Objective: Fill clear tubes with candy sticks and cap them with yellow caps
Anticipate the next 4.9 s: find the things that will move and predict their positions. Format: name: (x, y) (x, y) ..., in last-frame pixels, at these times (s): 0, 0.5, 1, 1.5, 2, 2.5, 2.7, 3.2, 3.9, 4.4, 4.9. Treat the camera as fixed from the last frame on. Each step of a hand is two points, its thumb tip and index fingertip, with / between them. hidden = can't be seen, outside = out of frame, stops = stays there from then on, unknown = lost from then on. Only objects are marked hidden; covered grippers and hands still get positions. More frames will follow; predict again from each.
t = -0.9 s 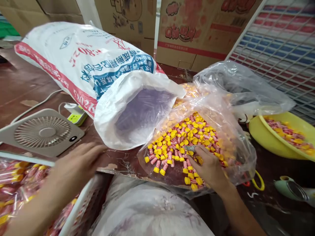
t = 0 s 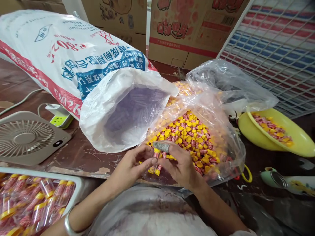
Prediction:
clear candy tube with yellow cap: (154, 155) (153, 132) (145, 114) (137, 170) (150, 175) (143, 174) (132, 175) (128, 178) (130, 179) (120, 131) hidden
clear candy tube with yellow cap: hidden hidden hidden (157, 169) (165, 167) (152, 167) (140, 166) (136, 170) (139, 172) (125, 127) hidden
left hand: (159, 159)/(158, 159) (159, 136)/(160, 131) (153, 116)/(148, 117) (153, 172)/(153, 167) (165, 175)/(167, 173) (158, 173)/(158, 172) (146, 172)/(144, 174) (143, 176)/(139, 176) (143, 176)/(142, 164) (130, 133)/(132, 126) (143, 124)/(144, 123)
right hand: (158, 160)/(155, 148) (165, 159)/(175, 136) (186, 180)/(187, 179) (179, 166)/(180, 165) (162, 182)/(168, 157) (154, 178)/(155, 157) (158, 151)/(160, 149) (185, 153)/(187, 156) (237, 125)/(235, 126) (182, 170)/(181, 172) (180, 158)/(182, 155)

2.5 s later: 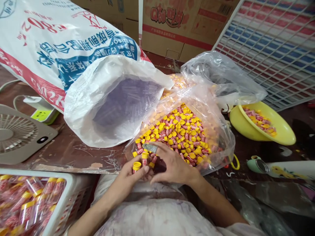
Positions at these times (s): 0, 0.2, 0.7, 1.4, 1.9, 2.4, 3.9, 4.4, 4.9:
clear candy tube with yellow cap: (137, 167) (125, 169) (122, 171) (124, 173) (111, 125) hidden hidden (121, 170) (120, 171)
clear candy tube with yellow cap: (145, 160) (133, 160) (130, 163) (132, 165) (116, 121) hidden hidden (125, 166) (125, 168)
loose yellow cap: hidden hidden hidden hidden hidden hidden (282, 70) (236, 93) (236, 93)
left hand: (151, 165)/(151, 165) (140, 165)/(138, 167) (137, 169)/(133, 170) (137, 169)/(136, 158) (122, 127)/(124, 120) (136, 118)/(138, 117) unknown
right hand: (148, 170)/(149, 150) (153, 145)/(154, 142) (179, 145)/(180, 148) (229, 116)/(227, 117) (176, 162)/(175, 163) (174, 150)/(176, 147) (276, 72)/(284, 72) (195, 143)/(194, 142) (167, 156)/(167, 156)

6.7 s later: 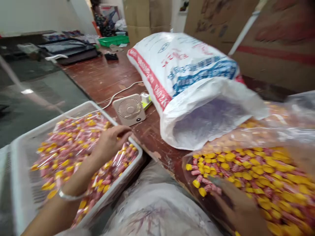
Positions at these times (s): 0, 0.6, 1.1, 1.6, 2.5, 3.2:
clear candy tube with yellow cap: hidden hidden (186, 134) (189, 179) (203, 191) (211, 189)
left hand: (131, 134)/(131, 132) (190, 124)/(192, 123) (193, 135)/(190, 134) (200, 184)/(198, 174) (206, 200)/(202, 198) (219, 194)/(212, 193)

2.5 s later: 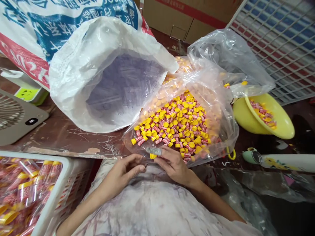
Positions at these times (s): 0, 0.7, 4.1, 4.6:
left hand: (147, 165)/(147, 164) (153, 155)/(151, 155) unknown
right hand: (154, 160)/(155, 161) (145, 169)/(147, 148) (246, 51)/(253, 51) (240, 68)/(245, 78)

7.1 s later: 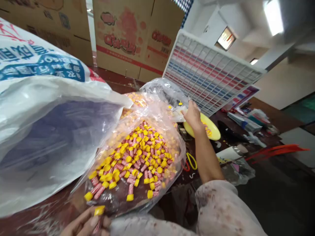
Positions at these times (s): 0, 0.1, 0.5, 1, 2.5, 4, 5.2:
clear candy tube with yellow cap: (97, 222) (97, 221) (96, 224) (106, 224) hidden hidden (65, 211)
right hand: (185, 108)/(187, 104) (179, 113)/(179, 111) (151, 171)/(155, 175) (144, 186)/(145, 170) (125, 175)/(126, 172) (132, 188)/(132, 188) (115, 196)/(112, 192)

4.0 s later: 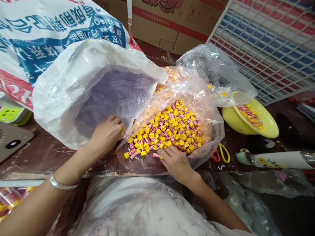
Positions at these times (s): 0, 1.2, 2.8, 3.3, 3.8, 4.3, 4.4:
clear candy tube with yellow cap: hidden hidden hidden hidden (137, 152) (128, 145) (128, 146)
left hand: (118, 130)/(123, 134) (135, 150)/(134, 144) unknown
right hand: (161, 158)/(161, 158) (153, 161)/(152, 158) (150, 151)/(151, 153) (152, 146)/(152, 146) (140, 161)/(138, 149) (142, 165)/(145, 143) (151, 152)/(152, 146)

